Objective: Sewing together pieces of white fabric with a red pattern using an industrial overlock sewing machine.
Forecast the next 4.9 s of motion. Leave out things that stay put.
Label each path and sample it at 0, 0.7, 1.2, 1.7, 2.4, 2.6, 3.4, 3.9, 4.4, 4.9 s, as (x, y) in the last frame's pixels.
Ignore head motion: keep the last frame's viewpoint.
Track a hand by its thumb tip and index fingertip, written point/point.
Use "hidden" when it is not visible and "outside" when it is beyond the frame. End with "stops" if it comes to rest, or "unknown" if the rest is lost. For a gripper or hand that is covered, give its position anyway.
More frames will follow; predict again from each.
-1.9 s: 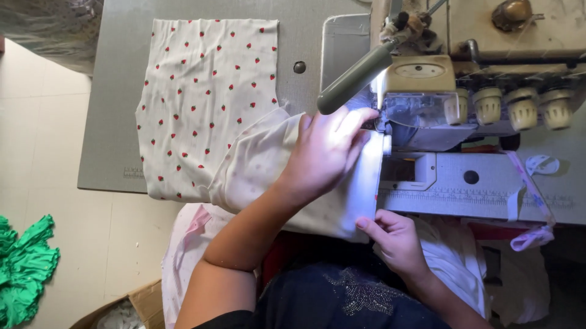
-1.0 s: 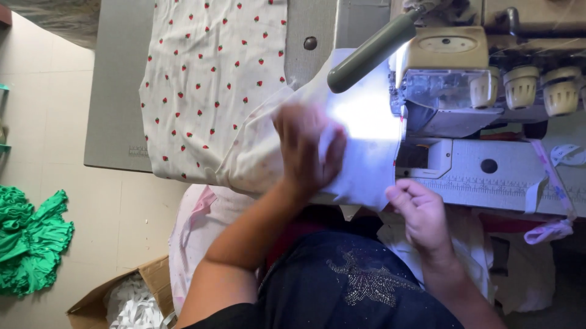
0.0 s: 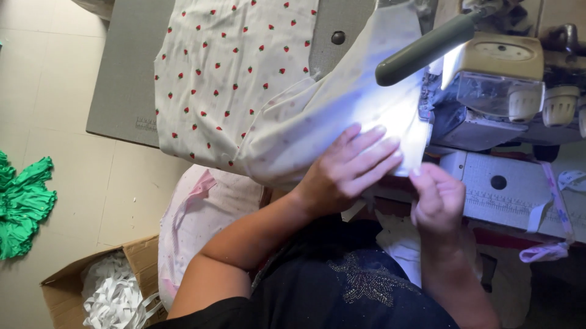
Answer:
white strawberry-print garment, inside out: (343, 114) (365, 169) (398, 247) (392, 248) (377, 246) (375, 313) (342, 233) (320, 276) (276, 255) (327, 201)
left hand: (386, 169)/(402, 158) (401, 241)/(413, 203) (310, 236)/(307, 227) (407, 250)/(426, 210) (308, 292)/(317, 276) outside (317, 278)/(332, 272) (372, 248)/(387, 223) (289, 274)/(285, 266) (357, 144)/(347, 141)
right hand: (413, 168)/(401, 177) (453, 153)/(447, 157) (503, 298)/(481, 271) (430, 234)/(435, 233) (422, 232)/(403, 226) (468, 258)/(454, 242) (404, 179)/(405, 160) (377, 252)/(408, 203) (297, 239)/(304, 228) (360, 247)/(357, 240)

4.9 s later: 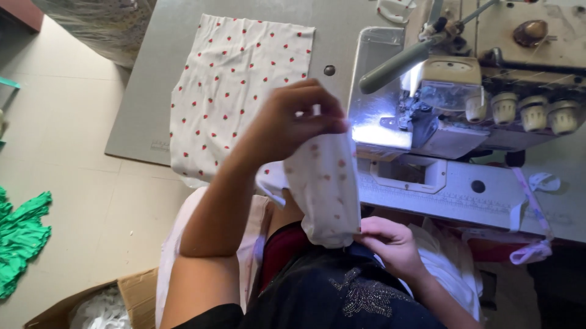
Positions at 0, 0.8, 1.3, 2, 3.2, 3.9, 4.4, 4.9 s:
white strawberry-print garment, inside out: (325, 187) (379, 168) (369, 147) (364, 153) (355, 159) (362, 154) (366, 150) (371, 139)
left hand: (346, 126)/(338, 124) (397, 103)/(395, 97) (372, 62)/(361, 56) (330, 229)/(333, 204) (304, 209)/(308, 209) (320, 230)/(317, 211) (324, 221)/(321, 202) (327, 187)/(325, 173)
right hand: (357, 237)/(354, 231) (382, 234)/(379, 234) (390, 185)/(389, 182) (371, 229)/(373, 227) (365, 228)/(373, 226) (386, 234)/(388, 236) (389, 222)/(399, 227) (398, 182)/(405, 178)

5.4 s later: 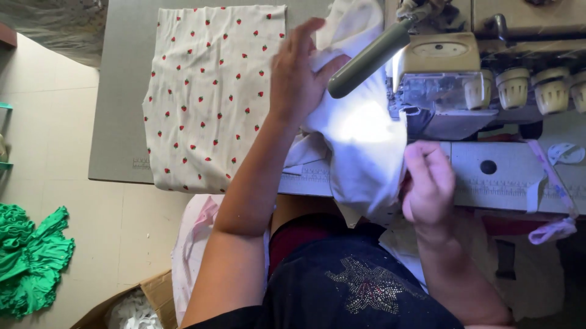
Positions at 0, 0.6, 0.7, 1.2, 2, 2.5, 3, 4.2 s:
white strawberry-print garment, inside out: (362, 128) (357, 132) (356, 128) (347, 146) (350, 137) (351, 135) (351, 99) (387, 179)
left hand: (343, 61)/(321, 28) (353, 190)/(328, 180) (354, 186)/(336, 176) (305, 183)/(297, 177) (308, 217)/(311, 203) (328, 219)/(310, 214) (347, 123)/(335, 96) (343, 251)/(349, 212)
right hand: (415, 148)/(414, 147) (381, 204)/(400, 202) (385, 212)/(396, 213) (381, 230)/(388, 232) (404, 209)/(382, 210) (366, 252)/(376, 259) (385, 162)/(386, 166) (475, 304)/(500, 230)

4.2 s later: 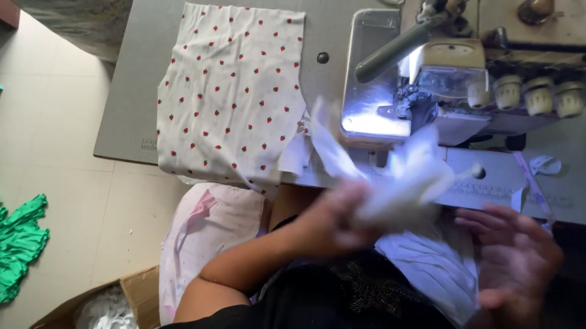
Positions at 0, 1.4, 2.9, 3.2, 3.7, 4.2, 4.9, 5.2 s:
white strawberry-print garment, inside out: (398, 183) (457, 270) (457, 270) (457, 270) (457, 270) (457, 270) hidden hidden
white strawberry-print fabric panels: (231, 96) (210, 107) (256, 94) stops
white strawberry-print fabric piece: hidden hidden (347, 197) (377, 175) (380, 170) (314, 161) (320, 205) (339, 216)
left hand: (365, 235)/(373, 200) (235, 98)/(235, 98) (366, 85)/(376, 79) (409, 143)/(402, 142) (408, 133)/(403, 132) (188, 179)/(189, 175) (194, 255)/(188, 235) (206, 194)/(203, 204)
right hand: (479, 290)/(501, 226) (298, 143)/(296, 142) (390, 208)/(380, 202) (376, 252)/(370, 234) (363, 215)/(364, 215) (343, 230)/(339, 206) (386, 265)/(405, 218) (420, 288)/(413, 254)

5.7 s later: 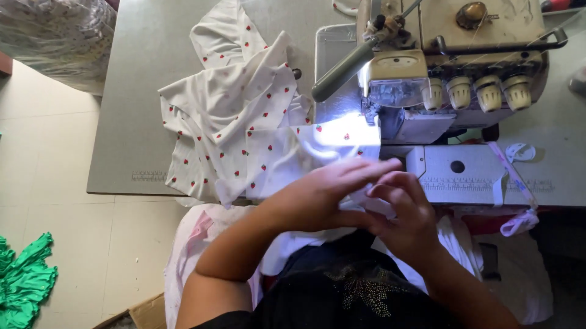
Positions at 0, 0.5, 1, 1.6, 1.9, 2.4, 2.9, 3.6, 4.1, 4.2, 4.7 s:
white strawberry-print fabric piece: (316, 169) (335, 198) (348, 182) (342, 170) (332, 161) (326, 147) (310, 120) (297, 177) (307, 230) (298, 184) (301, 158)
left hand: (376, 223)/(390, 159) (370, 135)/(379, 122) (362, 121)/(361, 116) (350, 90)/(347, 95) (330, 60)/(329, 51) (341, 206)/(354, 195) (342, 156)/(350, 134) (311, 179)/(316, 164) (240, 213)/(253, 213) (206, 137)/(217, 136) (345, 164)/(345, 148)
right hand: (363, 205)/(371, 191) (373, 207)/(371, 199) (373, 201)/(373, 202) (373, 186)/(368, 188) (369, 176)/(365, 183) (368, 210)/(368, 195) (366, 149)/(366, 135) (360, 225)/(365, 216) (386, 263)/(380, 259) (404, 204)/(399, 196) (359, 190)/(358, 183)

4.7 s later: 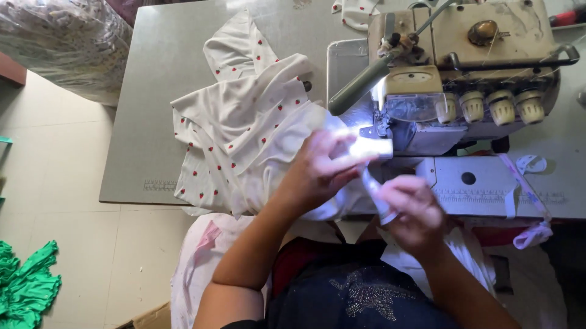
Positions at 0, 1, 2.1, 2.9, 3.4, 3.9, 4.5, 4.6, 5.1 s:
white strawberry-print fabric piece: (320, 164) (332, 190) (351, 165) (321, 140) (307, 176) (338, 196) (348, 247) (343, 257) (362, 234)
left hand: (365, 170)/(365, 154) (365, 136)/(370, 128) (354, 90)/(354, 79) (356, 174)/(369, 160) (347, 203)/(345, 189) (377, 207)/(374, 195) (364, 258)/(360, 252) (298, 258)/(292, 247) (371, 211)/(383, 188)
right hand: (377, 197)/(376, 189) (355, 213)/(366, 190) (372, 189)/(377, 184) (385, 156)/(382, 167) (378, 172)/(367, 168) (419, 232)/(414, 215) (388, 283)/(377, 252) (399, 275)/(412, 269) (391, 236)/(395, 220)

